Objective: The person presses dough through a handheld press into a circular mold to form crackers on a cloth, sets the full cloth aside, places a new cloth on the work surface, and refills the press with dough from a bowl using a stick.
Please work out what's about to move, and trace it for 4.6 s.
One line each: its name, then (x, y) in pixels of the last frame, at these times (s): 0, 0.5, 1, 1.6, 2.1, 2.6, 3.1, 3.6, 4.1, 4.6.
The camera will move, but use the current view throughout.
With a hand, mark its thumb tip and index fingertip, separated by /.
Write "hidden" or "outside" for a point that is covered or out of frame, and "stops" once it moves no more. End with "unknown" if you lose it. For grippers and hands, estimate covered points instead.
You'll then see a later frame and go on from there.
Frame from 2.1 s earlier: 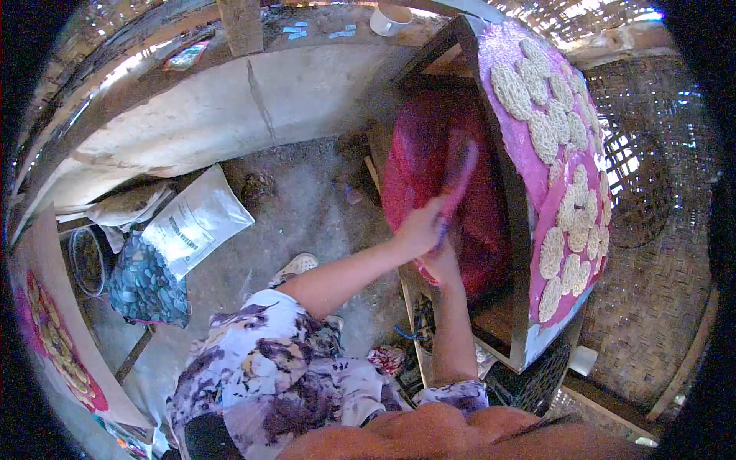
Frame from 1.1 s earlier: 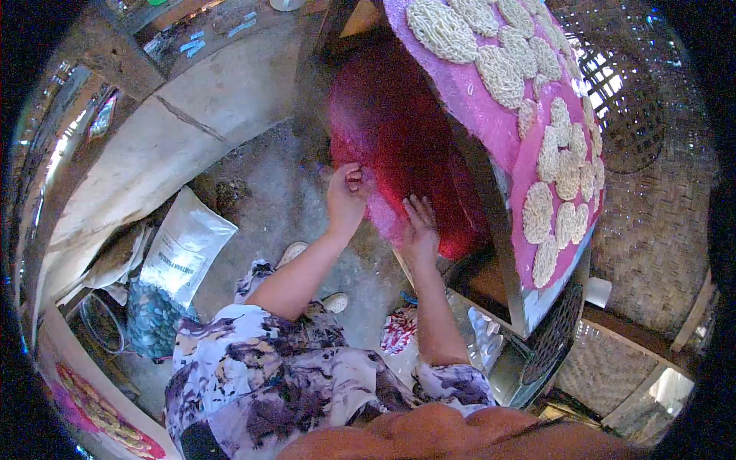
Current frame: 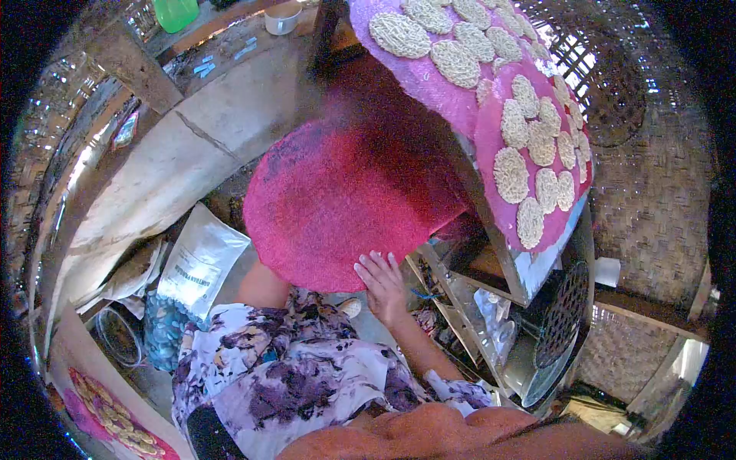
round red mesh cloth: (339, 205) (482, 225) (575, 322) (555, 308) stops
white ring mold: hidden hidden hidden (504, 331) (504, 331) (504, 331) (511, 372) (550, 346) stops
dough press barrel with wooden handles: hidden hidden hidden (505, 284) (505, 284) (503, 281) (500, 320) (525, 336) (576, 365) (570, 371)
dough press plunger with wooden handles: hidden hidden hidden (511, 281) (511, 281) (508, 277) (504, 317) (527, 329) (580, 361) (575, 367)
left hand: (304, 175)/(327, 172) (326, 192)/(354, 194) (370, 186)/(376, 185) (378, 213)/(379, 216) (455, 292)/(454, 288) (482, 287)/(479, 265) (488, 309)/(487, 295) (517, 319)/(514, 314) (560, 355)/(567, 343) (608, 303)/(613, 321)
right hand: (369, 283)/(358, 266) (555, 318)/(554, 309) (560, 369)/(559, 364) (553, 355)/(567, 355) (559, 354)/(575, 355) (497, 352)/(500, 348) (509, 383)/(509, 379) (544, 368)/(548, 363) (568, 379)/(550, 369) (569, 379)/(555, 376)

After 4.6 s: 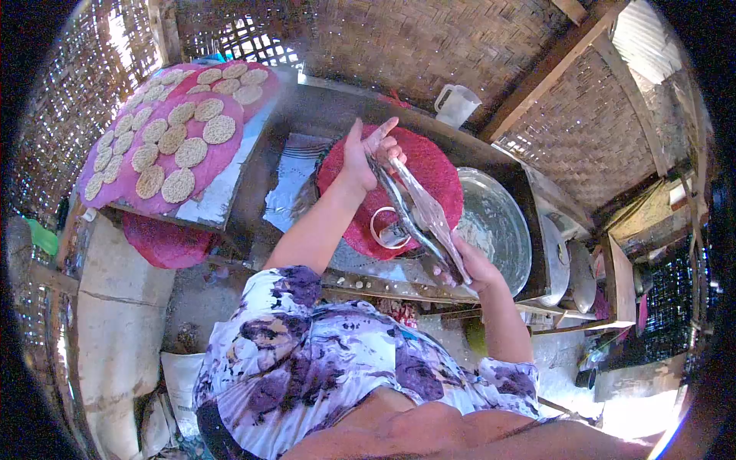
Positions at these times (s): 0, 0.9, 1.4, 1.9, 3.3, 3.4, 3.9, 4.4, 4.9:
dough press barrel with wooden handles: (409, 224) (400, 200) (418, 201) (426, 199) (497, 143) (508, 150) (431, 114) (366, 134) (340, 150)
dough press plunger with wooden handles: (427, 213) (410, 195) (429, 196) (437, 194) (571, 216) (572, 193) (464, 129) (398, 140) (378, 157)
flat dark wooden stick: (467, 265) (467, 265) (467, 265) (467, 265) (467, 265) (467, 265) (455, 276) (478, 237) (466, 233)
lump of white dough: (477, 236) (477, 236) (477, 236) (477, 236) (477, 236) (477, 236) (477, 236) (475, 221) (464, 219)
left hand: (357, 120)/(396, 119) (344, 113)/(373, 119) (377, 113)/(412, 124) (400, 195)/(400, 201) (483, 163)/(487, 154) (498, 161)/(503, 151) (391, 97)/(406, 88) (306, 131)/(329, 113) (282, 161)/(302, 140)
right hand: (454, 232)/(433, 247) (437, 215)/(432, 235) (451, 225)/(446, 239) (459, 224)/(452, 237) (617, 210)/(631, 208) (614, 215)/(626, 219) (457, 267)/(462, 269) (489, 247)/(491, 243) (471, 240)/(472, 237)

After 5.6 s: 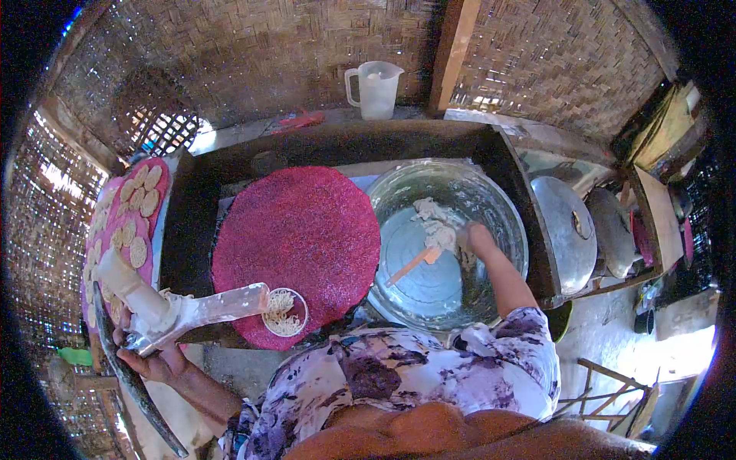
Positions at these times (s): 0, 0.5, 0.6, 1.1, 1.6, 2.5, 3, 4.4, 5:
dough press barrel with wooden handles: (124, 370) (125, 375) (124, 373) (126, 363) (128, 363) (127, 378) (138, 377) (189, 339) (163, 322)
dough press plunger with wooden handles: (173, 316) (173, 316) (173, 317) (180, 310) (184, 313) (176, 326) (184, 389) (218, 391) (200, 372)
flat dark wooden stick: (458, 233) (463, 230) (463, 230) (451, 241) (443, 239) (449, 246) (408, 264) (209, 345) (193, 301)
lump of white dough: (437, 225) (439, 229) (437, 228) (434, 232) (427, 227) (424, 235) (333, 256) (171, 371) (166, 303)
left hand: (119, 354)/(119, 336) (117, 357)/(117, 339) (119, 359)/(118, 341) (122, 345)/(122, 327) (125, 347)/(126, 330) (121, 356)/(115, 334) (168, 362)/(148, 330) (195, 344)/(178, 318) (189, 336)/(172, 302)
right hand: (465, 234)/(466, 232) (473, 236)/(471, 231) (473, 236)/(473, 231) (462, 245)/(464, 244) (456, 250)/(453, 244) (459, 255)/(457, 252) (439, 287)/(415, 284) (233, 344)/(228, 326) (225, 290)/(195, 279)

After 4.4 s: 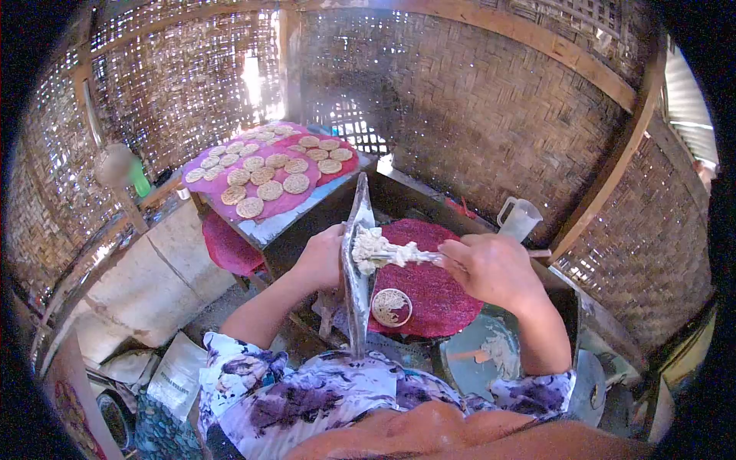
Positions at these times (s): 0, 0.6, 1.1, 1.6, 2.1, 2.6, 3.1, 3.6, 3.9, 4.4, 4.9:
dough press barrel with wooden handles: (358, 255) (343, 230) (359, 239) (348, 211) (374, 188) (367, 190) (391, 233) (395, 286) (390, 264) (409, 257) (406, 275)
dough press plunger with wooden handles: (329, 305) (326, 283) (332, 288) (332, 266) (372, 256) (374, 261) (450, 302) (484, 290) (433, 259) (455, 257) (444, 261)
flat dark wooden stick: (428, 256) (461, 227) (457, 233) (462, 216) (435, 228) (494, 273) (480, 319) (467, 354) (460, 370) (460, 370) hidden
lump of white dough: (374, 250) (352, 224) (367, 229) (353, 200) (380, 179) (369, 184) (386, 241) (401, 298) hidden hidden hidden
left hand: (363, 261)/(363, 238) (356, 255)/(362, 228) (365, 250)/(368, 225) (357, 232)/(365, 212) (386, 212)/(393, 191) (387, 213)/(387, 189) (426, 254)/(427, 238) (404, 317)/(420, 281) (398, 290)/(402, 264) (403, 283)/(420, 255) (390, 202)/(420, 180)
right hand: (451, 264)/(458, 254) (468, 239)/(473, 220) (453, 240)/(453, 228) (473, 230)/(473, 217) (443, 244)/(445, 236) (504, 294)/(506, 286) (510, 331)/(464, 307) (471, 310)/(472, 267) (422, 311)/(438, 255) (450, 325)/(435, 298) (474, 304)/(446, 309)

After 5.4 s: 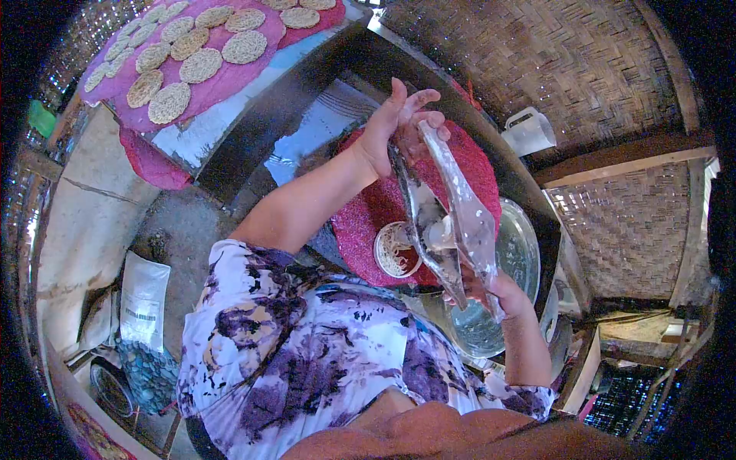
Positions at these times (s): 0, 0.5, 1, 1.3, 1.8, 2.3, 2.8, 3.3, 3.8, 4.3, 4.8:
white ring mold: (399, 250) (399, 250) (399, 250) (399, 250) (399, 250) (404, 251) (375, 199) stops
dough press barrel with wooden handles: (428, 224) (437, 246) (431, 239) (460, 243) (331, 186) (257, 172) (270, 172) (323, 176) (394, 184) (403, 197) (404, 181)
dough press plunger with wooden handles: (471, 219) (475, 241) (464, 238) (500, 241) (303, 157) (211, 164) (225, 169) (328, 137) (443, 176) (440, 186) (426, 162)
left hand: (391, 78)/(439, 95) (407, 106)/(441, 130) (403, 94)/(433, 121) (413, 94)/(470, 120) (359, 190)/(362, 155) (285, 196)/(274, 165) (294, 181)/(282, 148) (341, 163)/(334, 119) (346, 17)/(423, 43) (339, 63)/(392, 73) (335, 41)/(383, 53)
right hand: (493, 282)/(455, 267) (493, 308)/(464, 298) (475, 301)/(456, 287) (505, 315)/(485, 273) (437, 239)/(440, 236) (431, 244)/(436, 242) (407, 188)/(411, 188) (431, 213)/(417, 169) (468, 212)/(420, 220) (469, 214)/(436, 231) (454, 197)/(440, 223)

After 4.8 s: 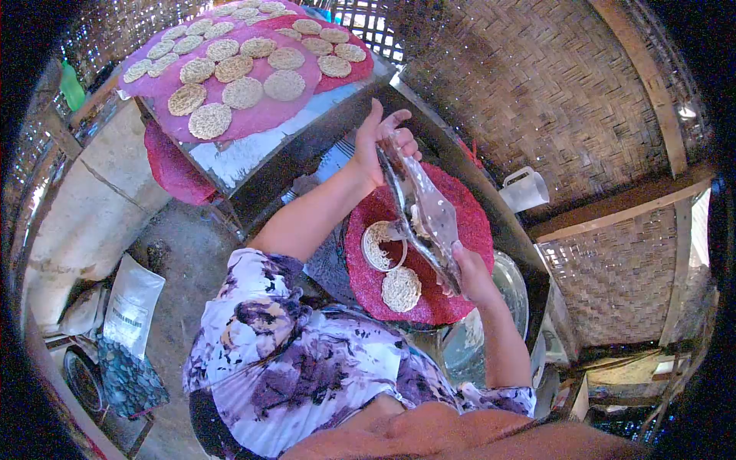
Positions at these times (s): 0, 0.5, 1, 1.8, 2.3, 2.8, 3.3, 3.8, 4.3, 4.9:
white ring mold: (384, 245) (384, 245) (384, 245) (386, 247) (396, 235) (398, 206) (399, 204) (399, 204) (399, 204) hidden
dough press barrel with wooden handles: (414, 228) (404, 242) (405, 240) (322, 207) (308, 216) (321, 210) (431, 229) (462, 276) (488, 295) (475, 309)
dough press plunger with wooden handles: (434, 213) (427, 238) (426, 239) (295, 192) (281, 198) (295, 192) (460, 218) (545, 330) (568, 352) (518, 298)
flat dark wooden stick: hidden hidden hidden hidden hidden hidden hidden (459, 346) (459, 346) (463, 308)
left hand: (371, 100)/(408, 115) (363, 127)/(397, 147) (364, 126)/(399, 144) (334, 201)/(319, 170) (300, 193)/(291, 174) (329, 209)/(318, 181) (428, 238)/(434, 217) (446, 277)/(449, 260) (508, 299)/(506, 290) (487, 302)/(499, 272)
right hand: (455, 244)/(441, 267) (449, 273)/(441, 295) (447, 271)/(440, 284) (417, 245)/(422, 248) (424, 235)/(428, 234) (423, 210)/(426, 211) (459, 200)/(489, 155) (555, 314)/(577, 273) (595, 370)/(600, 371) (446, 324)/(454, 319)

